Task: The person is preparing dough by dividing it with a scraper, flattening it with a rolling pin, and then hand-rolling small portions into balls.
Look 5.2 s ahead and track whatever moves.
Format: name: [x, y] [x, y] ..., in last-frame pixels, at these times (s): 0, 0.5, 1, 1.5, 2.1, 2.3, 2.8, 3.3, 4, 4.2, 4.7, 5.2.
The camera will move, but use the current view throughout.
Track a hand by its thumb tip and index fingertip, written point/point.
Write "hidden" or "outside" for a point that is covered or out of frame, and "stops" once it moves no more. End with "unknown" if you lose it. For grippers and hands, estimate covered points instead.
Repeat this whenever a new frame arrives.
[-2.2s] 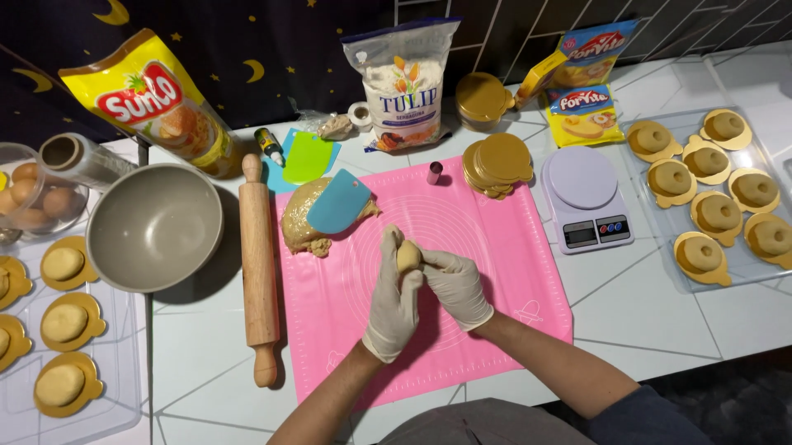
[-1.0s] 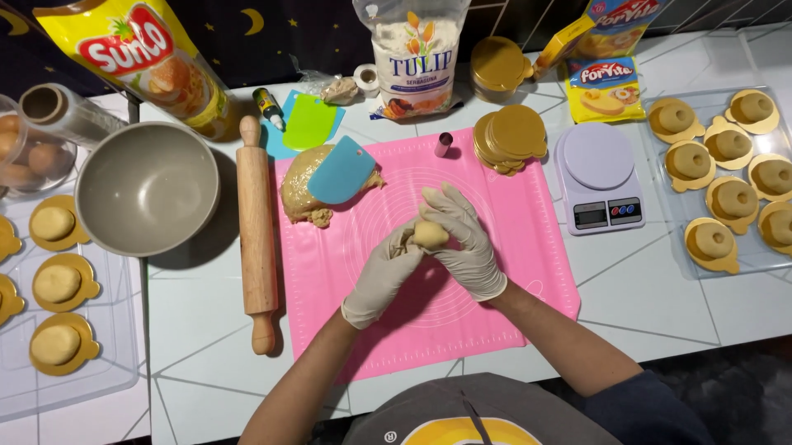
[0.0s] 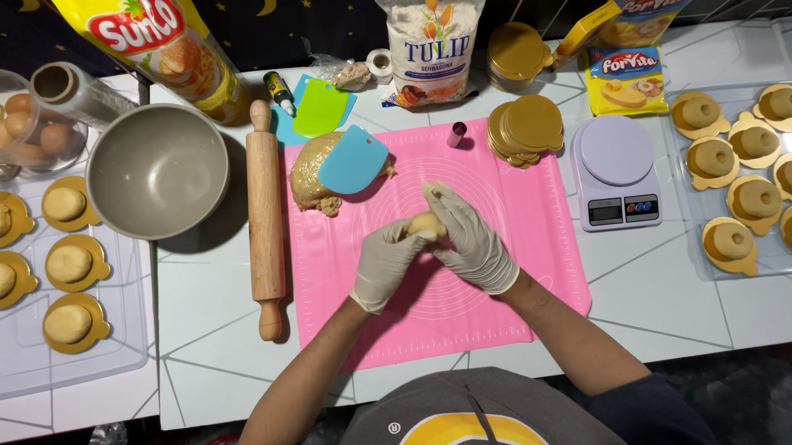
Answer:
small dough ball: [426, 227] [436, 239] [449, 228] [413, 218] [466, 219] [422, 230] [447, 240] [471, 237] [421, 234] hidden hidden hidden
left hand: [441, 232]/[437, 219] [476, 238]/[437, 194] [449, 200]/[459, 208] [388, 166]/[382, 117] [432, 205]/[403, 130] [425, 185]/[392, 110] [462, 213]/[417, 142] [431, 214]/[413, 146] [380, 160]/[378, 113] [462, 242]/[443, 165] [444, 231]/[409, 153] [444, 257]/[433, 172]
right hand: [418, 238]/[426, 195] [426, 227]/[442, 180] [463, 214]/[460, 156] [427, 219]/[397, 145] [454, 169]/[433, 111] [433, 249]/[410, 169] [471, 263]/[463, 178] [468, 227]/[486, 117] [447, 265]/[414, 176] [449, 219]/[477, 120] [465, 200]/[445, 126] [466, 193]/[451, 131]

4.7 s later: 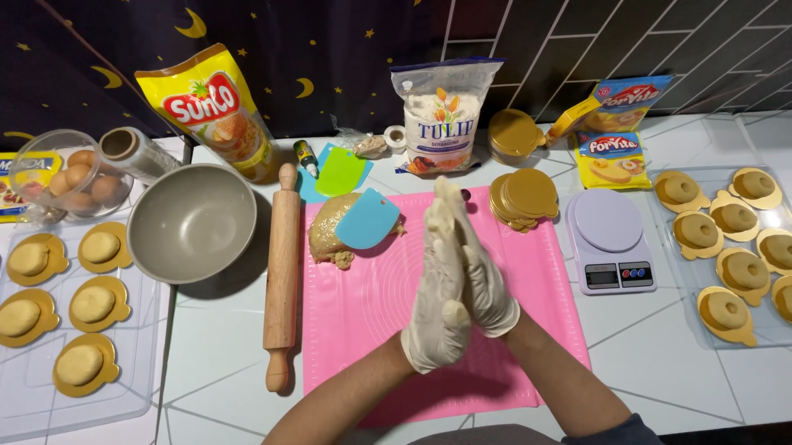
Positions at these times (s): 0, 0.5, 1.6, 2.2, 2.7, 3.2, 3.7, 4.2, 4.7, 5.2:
small dough ball: hidden hidden hidden [433, 291] [440, 275] [446, 261] [431, 271] [442, 262] [437, 270] [449, 276]
left hand: [451, 283]/[422, 216] [451, 306]/[443, 232] [420, 314]/[413, 220] [408, 282]/[396, 196] [455, 287]/[446, 210] [450, 264]/[447, 195] [408, 229]/[394, 171] [425, 246]/[412, 184] [397, 237]/[386, 179] [424, 257]/[412, 186]
right hand: [470, 257]/[452, 195] [470, 252]/[458, 199] [445, 278]/[430, 221] [458, 308]/[435, 239] [447, 292]/[432, 228] [468, 270]/[443, 203] [442, 292]/[423, 223] [459, 269]/[435, 206] [446, 288]/[428, 220] [448, 284]/[425, 225]

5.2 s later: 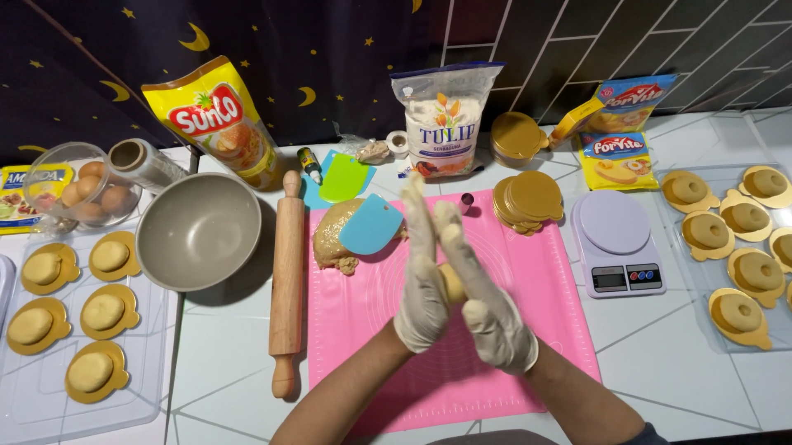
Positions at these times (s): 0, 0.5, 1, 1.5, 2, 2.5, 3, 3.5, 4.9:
small dough ball: [450, 283] [454, 284] [455, 277] [452, 286] [461, 282] [462, 286] [469, 278] [462, 274] [465, 282]
left hand: [424, 264]/[413, 193] [415, 257]/[402, 187] [434, 250]/[412, 189] [412, 252]/[387, 192] [444, 276]/[423, 203] [440, 268]/[426, 199] [456, 263]/[441, 198] [428, 243]/[405, 190] [430, 244]/[419, 185]
right hand: [450, 290]/[427, 231] [474, 297]/[453, 230] [467, 273]/[448, 212] [479, 292]/[460, 225] [474, 291]/[457, 223] [438, 271]/[430, 223] [498, 275]/[476, 199] [467, 259]/[452, 200] [466, 276]/[454, 212]

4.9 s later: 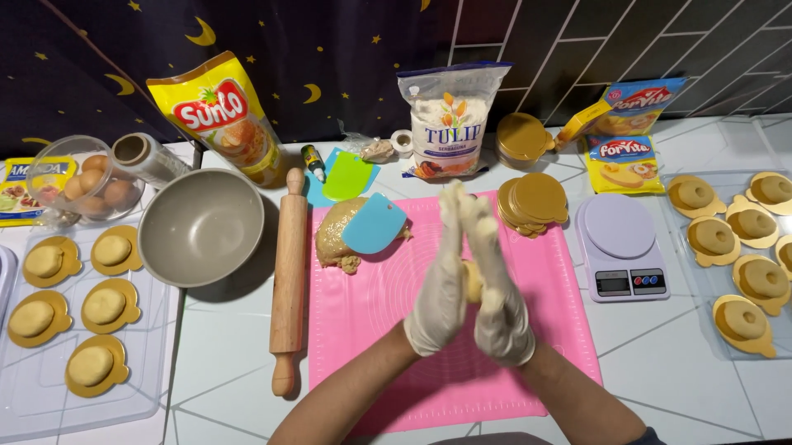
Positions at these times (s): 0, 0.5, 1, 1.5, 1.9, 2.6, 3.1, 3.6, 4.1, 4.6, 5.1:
small dough ball: [471, 282] [481, 281] [470, 278] [474, 282] [445, 275] hidden hidden [444, 269] [433, 267] [441, 270] [448, 274]
left hand: [437, 243]/[426, 183] [434, 276]/[422, 195] [454, 271]/[445, 199] [440, 278]/[433, 209] [407, 251]/[396, 184] [474, 285]/[471, 211] [450, 254]/[439, 180] [419, 249]/[417, 173] [406, 238]/[407, 169] [420, 254]/[409, 180] [439, 270]/[432, 190]
right hand: [473, 276]/[462, 211] [503, 272]/[491, 205] [479, 286]/[465, 219] [473, 268]/[468, 210] [467, 286]/[453, 218] [482, 258]/[474, 198] [450, 259]/[450, 213] [450, 264]/[440, 212] [445, 268]/[427, 218] [452, 280]/[439, 222] [458, 277]/[442, 216]

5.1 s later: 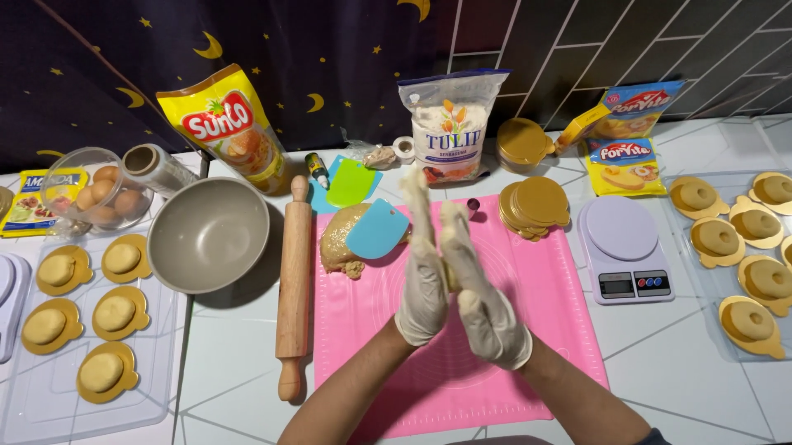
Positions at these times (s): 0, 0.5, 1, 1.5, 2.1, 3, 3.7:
small dough ball: [449, 277] [453, 276] [464, 276] [420, 279] [459, 248] [466, 247] [458, 244]
left hand: [440, 273]/[432, 196] [412, 254]/[410, 180] [450, 264]/[437, 194] [387, 218]/[400, 176] [487, 260]/[470, 224] [481, 278]/[446, 207] [484, 260]/[480, 250]
right hand: [459, 280]/[442, 220] [470, 289]/[454, 225] [474, 276]/[461, 212] [411, 308]/[408, 255] [451, 242]/[464, 207] [465, 277]/[461, 226] [471, 264]/[471, 219]

